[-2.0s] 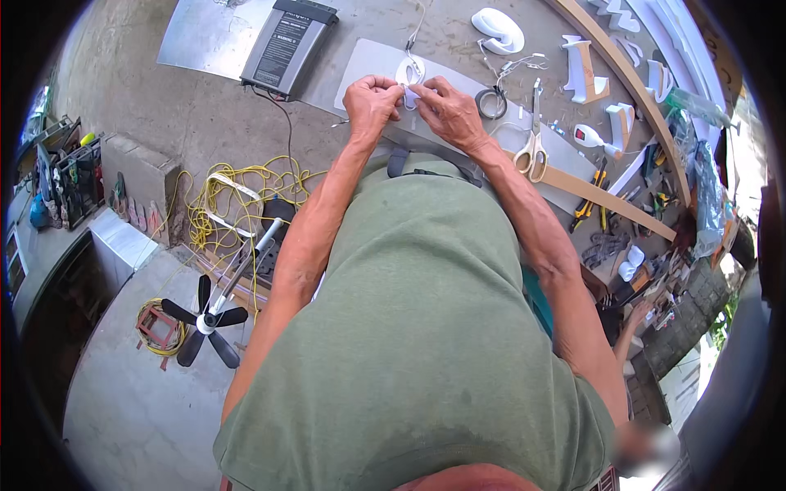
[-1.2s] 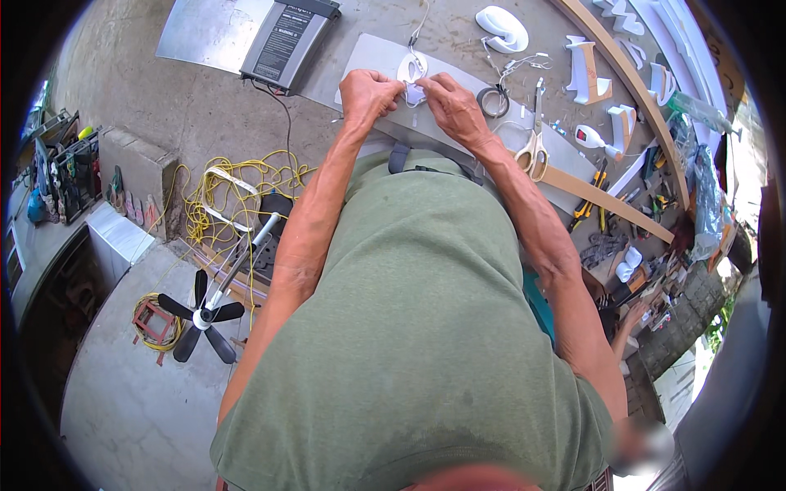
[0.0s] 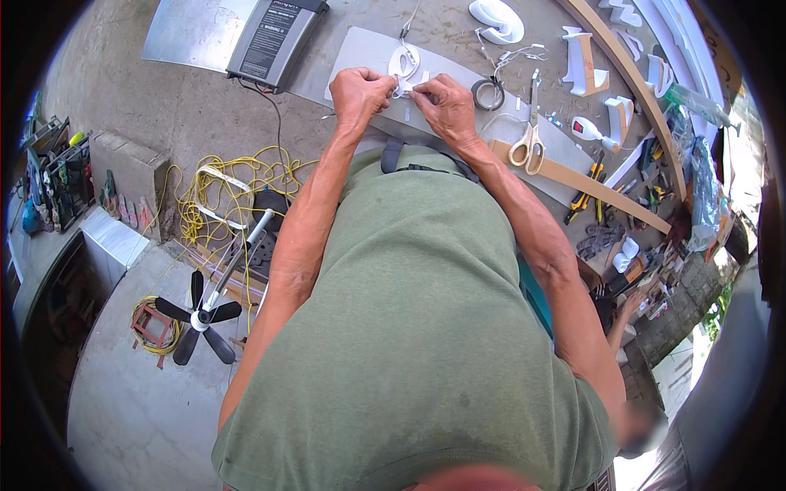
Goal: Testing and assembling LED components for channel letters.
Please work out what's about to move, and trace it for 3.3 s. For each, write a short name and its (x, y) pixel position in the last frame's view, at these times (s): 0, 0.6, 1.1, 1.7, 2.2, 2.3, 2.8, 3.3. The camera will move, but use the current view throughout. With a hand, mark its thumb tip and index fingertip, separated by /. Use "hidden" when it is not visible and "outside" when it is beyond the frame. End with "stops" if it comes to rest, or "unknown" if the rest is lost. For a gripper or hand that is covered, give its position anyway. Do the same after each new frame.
short LED strip with thin wires: (404, 90) (402, 91) (401, 90) (403, 87) (401, 79) (401, 79) (397, 76) (393, 78)
left hand: (396, 79)/(388, 85) (394, 77)/(385, 84) (390, 76)/(384, 74) (387, 79)/(389, 71) (385, 72)/(391, 69) (383, 71)/(391, 69) (384, 66)/(395, 48) (387, 65)/(386, 58)
right hand: (413, 95)/(417, 92) (412, 95)/(415, 90) (412, 95)/(416, 90) (413, 93)/(415, 89) (411, 92)/(409, 79) (413, 91)/(408, 77) (414, 97)/(402, 82) (413, 100)/(401, 81)

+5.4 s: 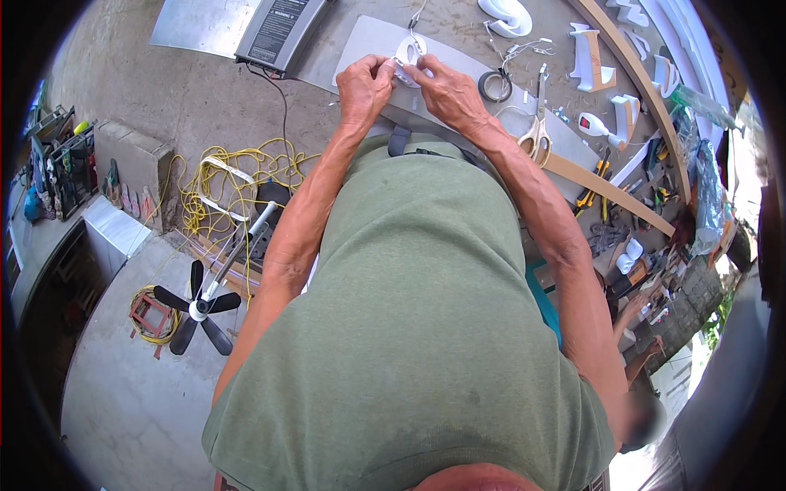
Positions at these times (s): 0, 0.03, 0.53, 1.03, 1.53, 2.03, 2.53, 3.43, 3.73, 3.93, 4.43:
short LED strip with thin wires: (399, 66) (399, 66) (403, 63) (404, 68) (407, 67) (407, 67) (411, 65) (410, 61) stops
left hand: (396, 66)/(392, 62) (394, 64)/(391, 61) (391, 69)/(389, 57) (399, 76)/(396, 63) (405, 76)/(403, 58) (409, 78)/(408, 54) (409, 80)/(408, 57) (394, 65)/(399, 61) (394, 58)/(404, 53) (397, 53)/(405, 46) (398, 50)/(407, 36)
right hand: (426, 86)/(409, 69) (426, 86)/(409, 69) (431, 76)/(413, 57) (433, 63)/(428, 43) (430, 55)/(418, 35) (424, 49)/(426, 37) (425, 51)/(430, 50) (427, 51)/(432, 52) (432, 61)/(433, 55) (430, 78)/(420, 65) (426, 84)/(413, 64)

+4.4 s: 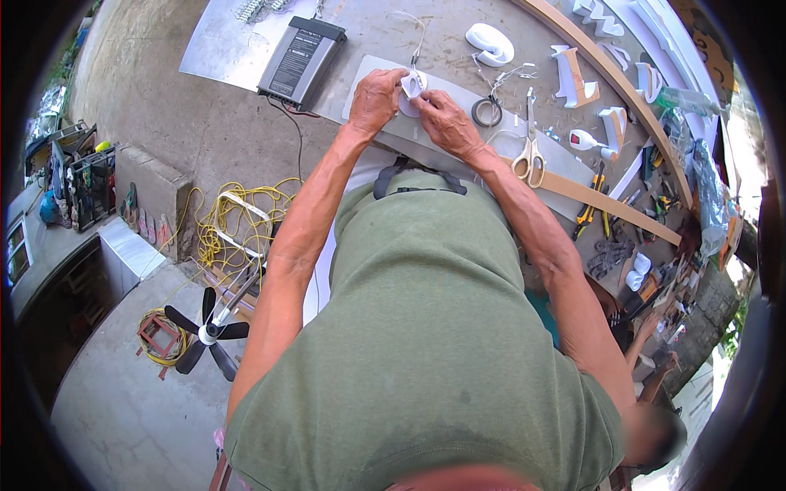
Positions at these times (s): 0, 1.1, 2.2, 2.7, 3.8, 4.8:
left hand: (399, 87)/(406, 73) (400, 106)/(397, 100) (399, 103)/(394, 99) (404, 97)/(400, 97) (405, 100)/(398, 106) (404, 101)/(393, 105)
right hand: (426, 116)/(412, 98) (415, 101)/(418, 96) (420, 113)/(411, 97) (421, 116)/(408, 95) (430, 105)/(413, 95) (435, 120)/(411, 99)

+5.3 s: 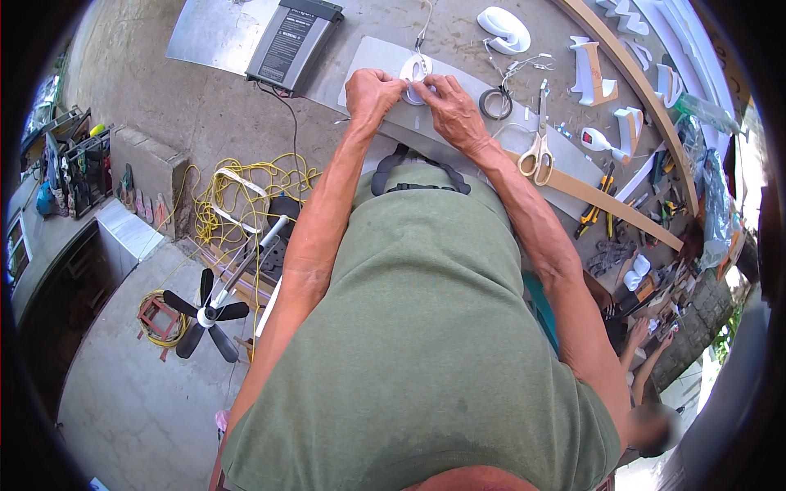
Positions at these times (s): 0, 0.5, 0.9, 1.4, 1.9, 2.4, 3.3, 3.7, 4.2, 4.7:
short LED strip with thin wires: (410, 85) (410, 86) (417, 91) (414, 93) (412, 93) (411, 92) (414, 86) (415, 95) (423, 99) (421, 96)
left hand: (404, 85)/(395, 89) (405, 84)/(397, 89) (406, 83)/(397, 90) (407, 83)/(397, 89) (405, 82)/(396, 88) (405, 83)/(396, 86) (413, 87)/(401, 88) (414, 101)/(401, 95) (418, 99)/(415, 100) (422, 100)/(420, 101)
right hand: (437, 104)/(416, 83) (425, 106)/(412, 87) (437, 107)/(433, 93) (424, 103)/(423, 94) (422, 99)/(420, 92) (419, 100)/(421, 96) (420, 88)/(423, 82) (429, 85)/(433, 78) (429, 90)/(427, 91) (420, 84)/(425, 89)

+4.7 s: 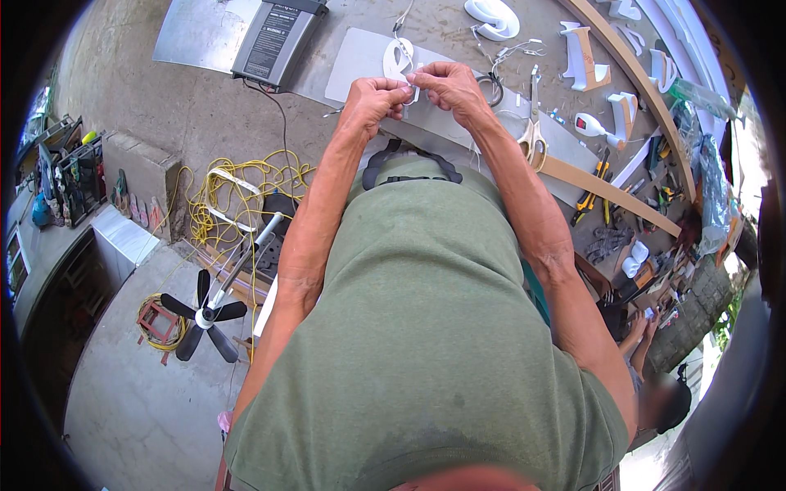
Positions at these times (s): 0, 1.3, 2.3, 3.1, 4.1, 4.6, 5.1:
white plastic channel letter: (399, 63) (390, 62) (393, 74) (393, 73) (414, 64) (416, 65) (419, 68)
short LED strip with thin wires: (410, 86) (394, 78) (389, 73) (388, 73) (414, 65) (417, 71) (419, 77)
left hand: (411, 90)/(410, 91) (389, 86)/(383, 82) (378, 73)/(373, 72) (378, 72)/(373, 71) (392, 62)/(408, 45) (404, 69)/(413, 59) (403, 71)/(416, 66)
right hand: (408, 74)/(414, 79) (428, 55)/(404, 41) (411, 75)/(402, 62) (407, 69)/(397, 52) (407, 91)/(422, 82) (415, 92)/(422, 89) (419, 97)/(424, 95)

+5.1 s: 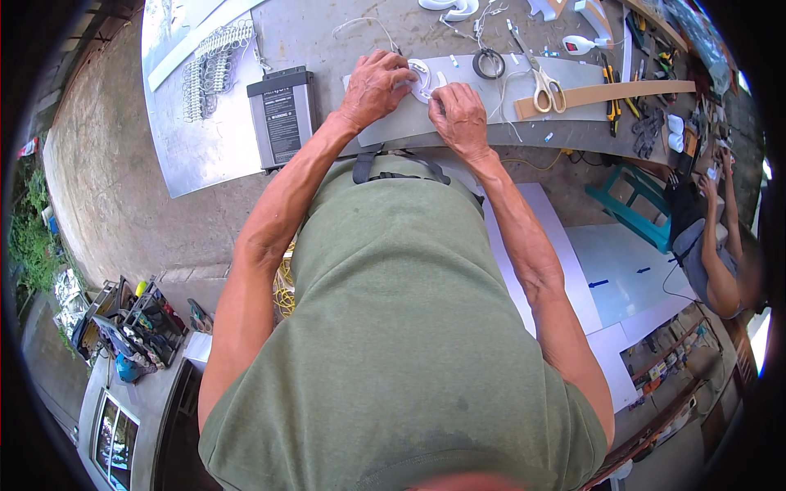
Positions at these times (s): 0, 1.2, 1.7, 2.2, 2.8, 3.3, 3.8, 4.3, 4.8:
left hand: (406, 89)/(413, 78) (408, 87)/(430, 70) (407, 86)/(427, 76) (398, 87)/(426, 77) (403, 85)/(422, 81) (421, 86)/(423, 81) stops

